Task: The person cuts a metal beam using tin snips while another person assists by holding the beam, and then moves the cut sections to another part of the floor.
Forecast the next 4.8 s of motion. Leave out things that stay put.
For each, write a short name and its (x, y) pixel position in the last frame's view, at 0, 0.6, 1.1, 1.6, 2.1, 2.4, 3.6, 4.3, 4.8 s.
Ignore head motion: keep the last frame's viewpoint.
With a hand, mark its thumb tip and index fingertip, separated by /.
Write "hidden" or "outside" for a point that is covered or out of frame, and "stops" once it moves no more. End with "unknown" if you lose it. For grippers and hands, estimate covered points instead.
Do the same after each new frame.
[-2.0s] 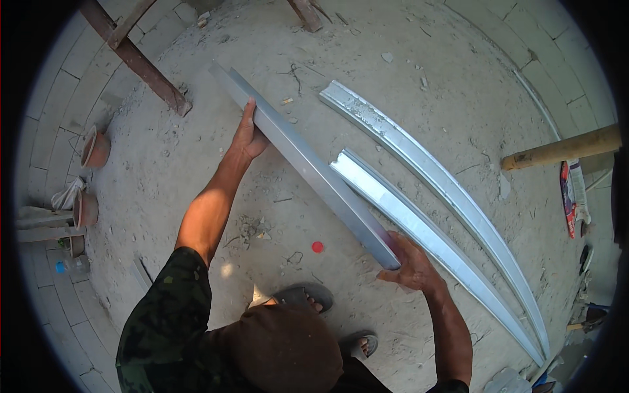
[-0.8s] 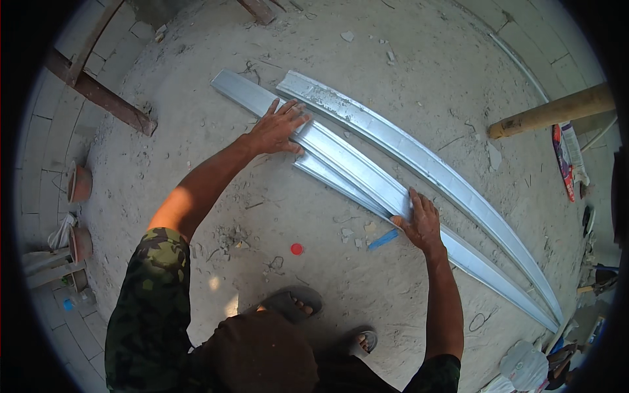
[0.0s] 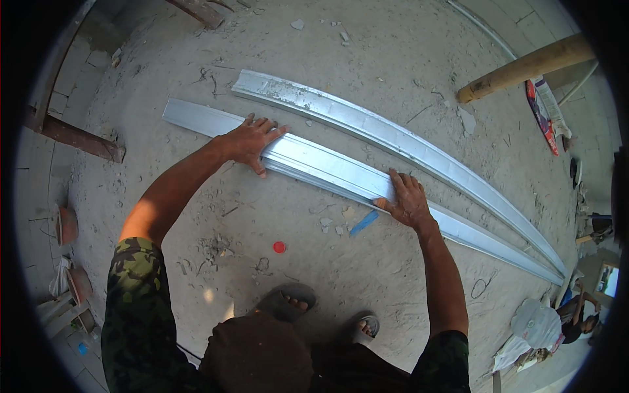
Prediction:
short metal channel beam with pink mark: (290, 153) (287, 148) (278, 147) (315, 151) (314, 153) (315, 161) (321, 168) (320, 167) (315, 181)
left hand: (259, 177)/(285, 130) (298, 184)/(325, 145) (324, 195)/(349, 152) (384, 217)/(405, 177) (355, 204)/(365, 149) (295, 187)/(313, 134) (295, 184)/(321, 145) (305, 184)/(322, 153) (305, 196)/(320, 166)
right hand: (377, 204)/(395, 171) (356, 210)/(374, 163) (375, 218)/(394, 172) (424, 233)/(436, 191) (398, 235)/(416, 186) (380, 218)/(399, 174) (374, 218)/(394, 175) (379, 216)/(394, 179) (378, 221)/(396, 192)

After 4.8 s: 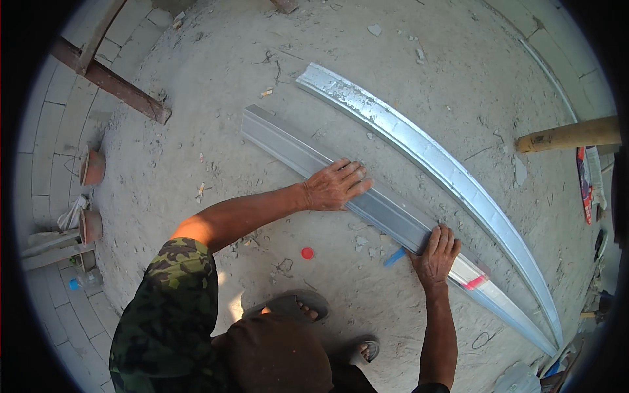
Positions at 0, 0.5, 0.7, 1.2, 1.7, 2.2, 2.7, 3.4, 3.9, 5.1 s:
short metal channel beam with pink mark: (362, 195) (367, 200) (366, 204) (381, 162) (394, 171) (397, 172) (394, 187) (386, 176) (400, 173) (411, 189)
long metal channel beam: (491, 302) (491, 302) (491, 302) (497, 287) (505, 284) (506, 283) (505, 280) stops
left hand: (348, 207)/(371, 182) (355, 221)/(377, 185) (359, 221)/(387, 190) (393, 195)/(420, 180) (403, 191)/(422, 174) (410, 186)/(422, 171) (408, 176)/(400, 170) (388, 200)/(409, 164) (397, 204)/(420, 168) (293, 66)/(291, 60)
right hand: (411, 251)/(437, 228) (413, 252)/(438, 232) (418, 252)/(440, 234) (432, 232)/(460, 217) (446, 226)/(467, 207) (452, 224)/(467, 207) (452, 216)/(458, 215) (434, 241)/(469, 213) (444, 244)/(476, 217) (435, 237)/(465, 211)

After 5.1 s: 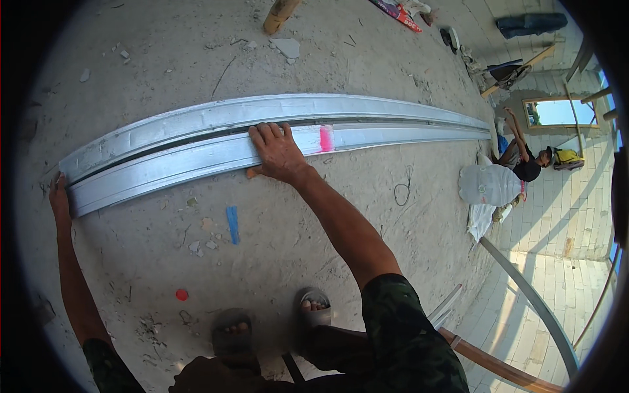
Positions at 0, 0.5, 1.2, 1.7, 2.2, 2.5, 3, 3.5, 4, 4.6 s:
short metal channel beam with pink mark: (201, 160) (195, 163) (186, 172) (173, 166) (171, 172) (174, 174) (191, 166) stops
left hand: (60, 175)/(58, 170) (63, 182)/(57, 175) (63, 184)/(53, 179) (55, 178)/(60, 174) (56, 177)/(62, 176) (58, 177)/(62, 176) (47, 185)/(46, 182) (169, 365)/(171, 346) unknown
right hand: (252, 174)/(253, 129) (251, 173)/(253, 126) (262, 120)/(281, 95) (278, 110)/(291, 90) (272, 87)/(284, 93) (270, 88)/(282, 94) (262, 91)/(279, 79) (368, 271)/(374, 264) (421, 388)/(420, 383) outside

